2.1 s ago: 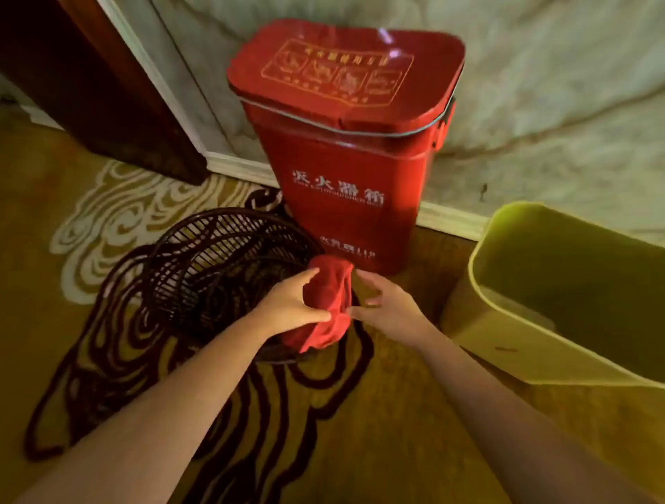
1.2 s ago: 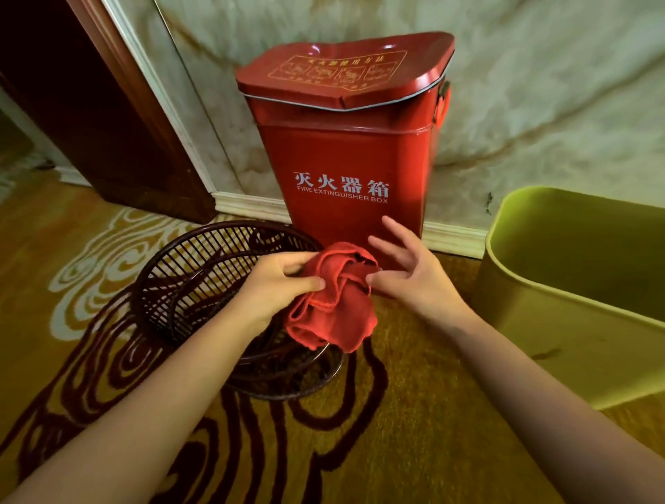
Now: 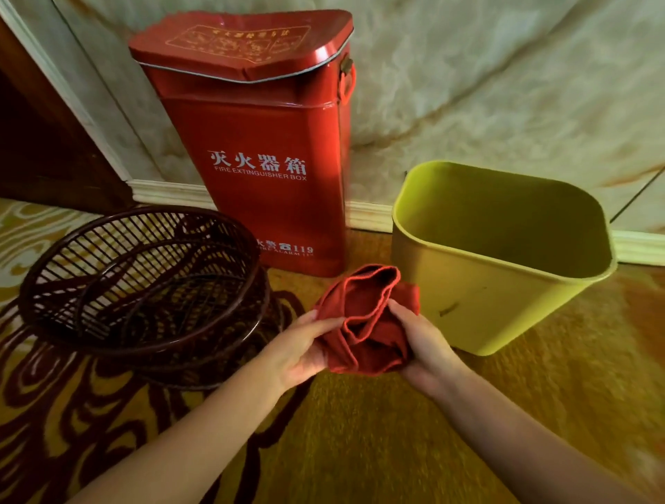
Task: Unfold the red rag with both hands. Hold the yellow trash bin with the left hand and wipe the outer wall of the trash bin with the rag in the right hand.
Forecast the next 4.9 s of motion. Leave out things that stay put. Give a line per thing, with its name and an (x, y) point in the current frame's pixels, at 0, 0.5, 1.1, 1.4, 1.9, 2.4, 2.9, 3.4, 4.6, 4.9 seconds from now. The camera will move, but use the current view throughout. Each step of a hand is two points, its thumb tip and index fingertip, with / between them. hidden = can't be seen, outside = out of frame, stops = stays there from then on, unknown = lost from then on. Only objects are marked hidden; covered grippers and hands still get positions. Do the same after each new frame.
red rag: (366, 320) (415, 378) (519, 375) (578, 306) (560, 220) (499, 217) (513, 233) (496, 231) (541, 275) (562, 251)
yellow trash bin: (495, 255) (495, 255) (504, 258) (501, 253) (488, 238) (485, 226) (493, 225) (500, 220) (503, 236) (519, 234)
left hand: (347, 325)/(355, 311) (346, 368)/(348, 352) (484, 254)/(465, 263) (481, 240)/(500, 234) (448, 210)/(460, 200) (436, 184)/(444, 173) (445, 185)/(453, 174) (431, 198)/(450, 181) (507, 174)/(509, 167) (534, 177)/(529, 177)
right hand: (380, 300)/(367, 294) (421, 367)/(415, 342) (532, 376)/(550, 349) (561, 311)/(601, 286) (546, 220)/(564, 191) (460, 192)/(492, 161) (476, 194)/(527, 174) (452, 204)/(495, 178) (559, 243)/(574, 237) (510, 236)/(555, 211)

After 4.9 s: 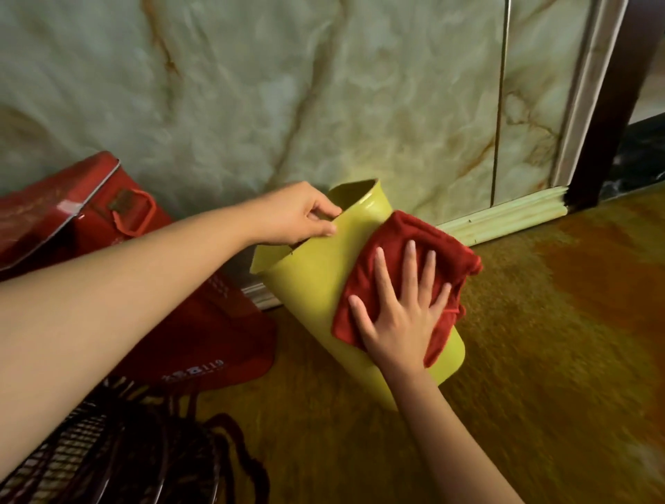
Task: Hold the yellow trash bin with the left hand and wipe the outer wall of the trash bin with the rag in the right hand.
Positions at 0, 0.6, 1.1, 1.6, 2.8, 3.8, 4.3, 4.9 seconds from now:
red rag: (407, 286) (444, 308) (421, 273) (409, 265) (393, 286) (353, 278) (400, 295) (411, 315)
yellow trash bin: (353, 291) (372, 275) (371, 269) (344, 282) (315, 265) (324, 260) (323, 263) (346, 281)
left hand: (337, 230)/(340, 227) (386, 212)/(392, 209) (365, 222)/(361, 228) (362, 241)/(335, 247) (281, 257)/(286, 206) (283, 263)/(298, 198) (247, 339)/(225, 341) (388, 279)/(398, 254)
right hand: (353, 292)/(381, 248) (431, 285)/(469, 264) (382, 270)/(417, 232) (386, 250)/(411, 215) (369, 272)/(391, 253) (307, 287)/(327, 253) (380, 276)/(403, 260) (401, 309)/(425, 279)

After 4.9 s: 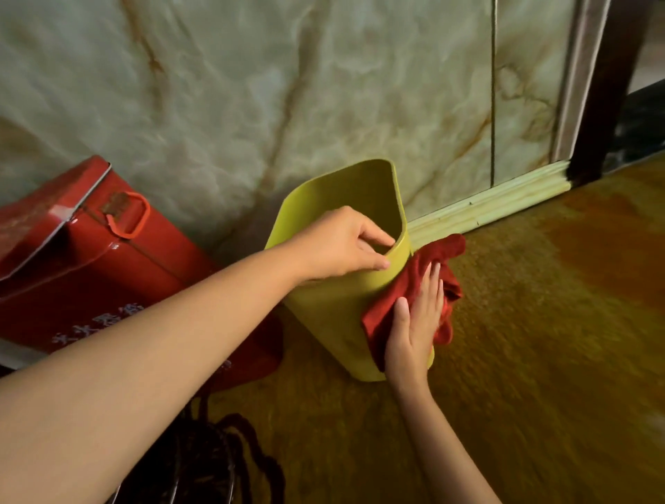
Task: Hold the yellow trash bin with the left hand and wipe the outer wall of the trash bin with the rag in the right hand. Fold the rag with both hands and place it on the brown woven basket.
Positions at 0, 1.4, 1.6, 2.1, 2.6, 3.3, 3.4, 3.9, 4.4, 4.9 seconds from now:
red rag: (416, 299) (402, 252) (418, 257) (424, 274) (421, 270) (416, 312) (416, 331) (380, 430) (330, 483) outside
yellow trash bin: (348, 270) (335, 246) (333, 244) (355, 255) (337, 250) (337, 266) (334, 275) (335, 291) stops
left hand: (389, 264)/(398, 238) (345, 198)/(347, 175) (336, 202)/(334, 179) (402, 188)/(407, 191) (331, 266)/(341, 253) (356, 235)/(366, 220) (357, 251)/(366, 233) (356, 408)/(349, 378) (299, 459)/(315, 432) outside/(92, 480)
right hand: (405, 294)/(428, 262) (367, 234)/(391, 203) (397, 240)/(414, 216) (418, 245)/(425, 225) (425, 246)/(426, 230) (412, 297)/(432, 271) (408, 314)/(428, 286) (378, 400)/(384, 361) (356, 434)/(328, 381) (194, 468)/(185, 459)

